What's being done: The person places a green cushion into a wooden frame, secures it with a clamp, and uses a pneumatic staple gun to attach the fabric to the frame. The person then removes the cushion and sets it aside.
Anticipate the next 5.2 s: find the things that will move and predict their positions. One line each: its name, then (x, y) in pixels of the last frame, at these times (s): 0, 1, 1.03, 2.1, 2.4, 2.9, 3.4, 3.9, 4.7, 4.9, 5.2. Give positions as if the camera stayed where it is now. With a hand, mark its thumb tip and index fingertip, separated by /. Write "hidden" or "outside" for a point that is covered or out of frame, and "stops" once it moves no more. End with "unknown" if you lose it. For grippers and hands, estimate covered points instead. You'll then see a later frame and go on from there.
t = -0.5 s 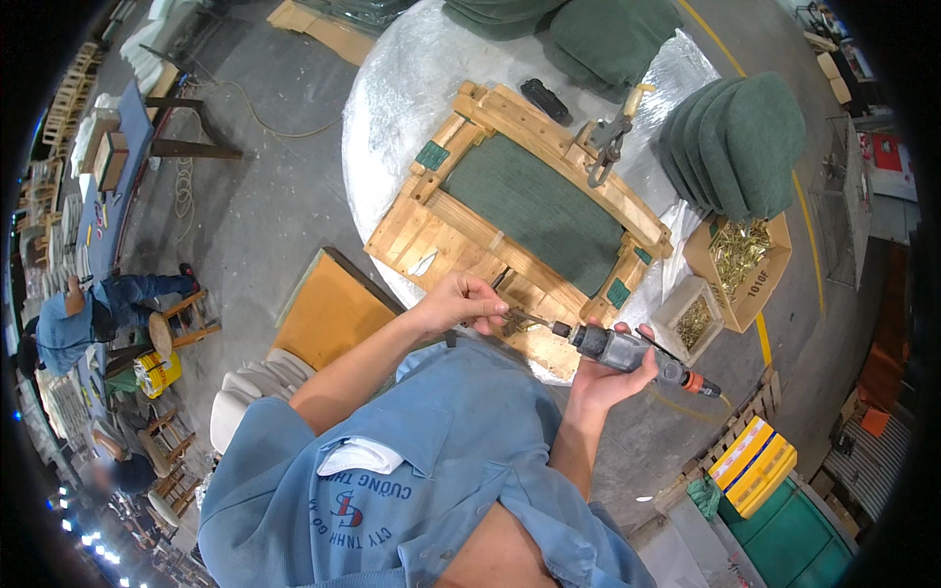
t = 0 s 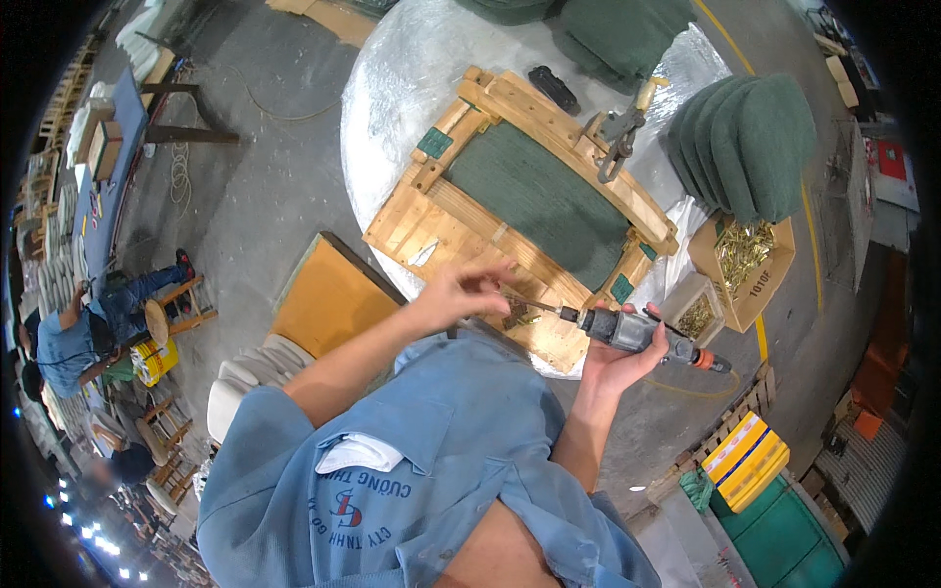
grey pneumatic screwdriver: (641, 334) (591, 96) (591, 96) (565, 79) (552, 66) (583, 89) (662, 368) (635, 308) (651, 279) hidden hidden
small brass screw: (516, 300) (475, 115) (474, 118) hidden hidden hidden hidden hidden hidden hidden hidden
left hand: (502, 288)/(504, 263) (432, 139)/(429, 148) (432, 139)/(430, 148) (433, 137)/(432, 147) (432, 138)/(431, 147) (435, 135)/(432, 144) (426, 131)/(420, 138) (424, 135)/(415, 143) (438, 134)/(433, 143) stops
right hand: (665, 328)/(654, 307) (548, 82)/(571, 59) (549, 82)/(570, 59) (515, 76)/(537, 56) (486, 79)/(510, 53) (534, 80)/(563, 60) (680, 380)/(674, 356) (655, 337)/(642, 292) (673, 287)/(663, 270) (684, 223)/(681, 209) (664, 94)/(660, 92)

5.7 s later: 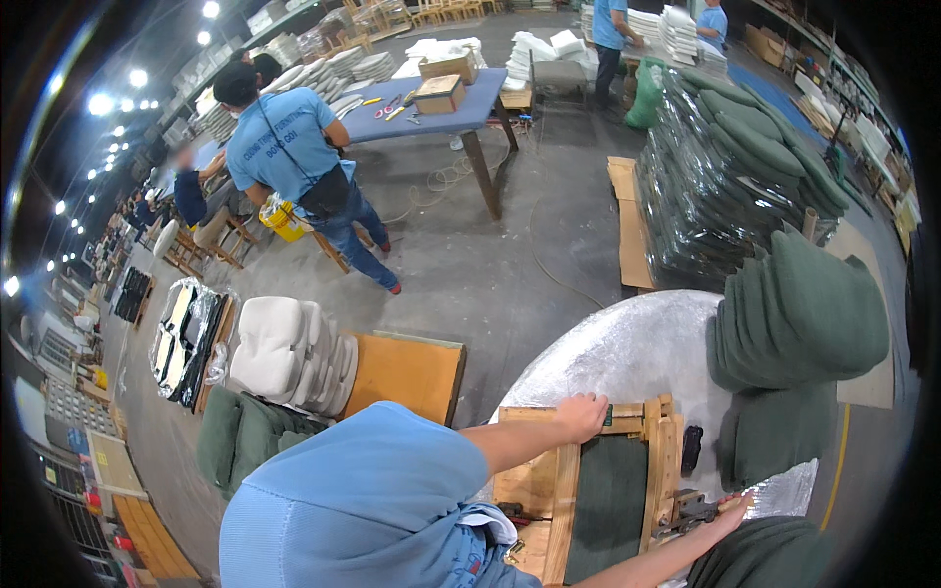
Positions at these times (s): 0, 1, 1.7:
left hand: (604, 409)/(598, 408) (607, 413)/(601, 410) (498, 399)/(501, 397)
right hand: (752, 491)/(742, 491) (766, 499)/(778, 493) (762, 501)/(776, 487)

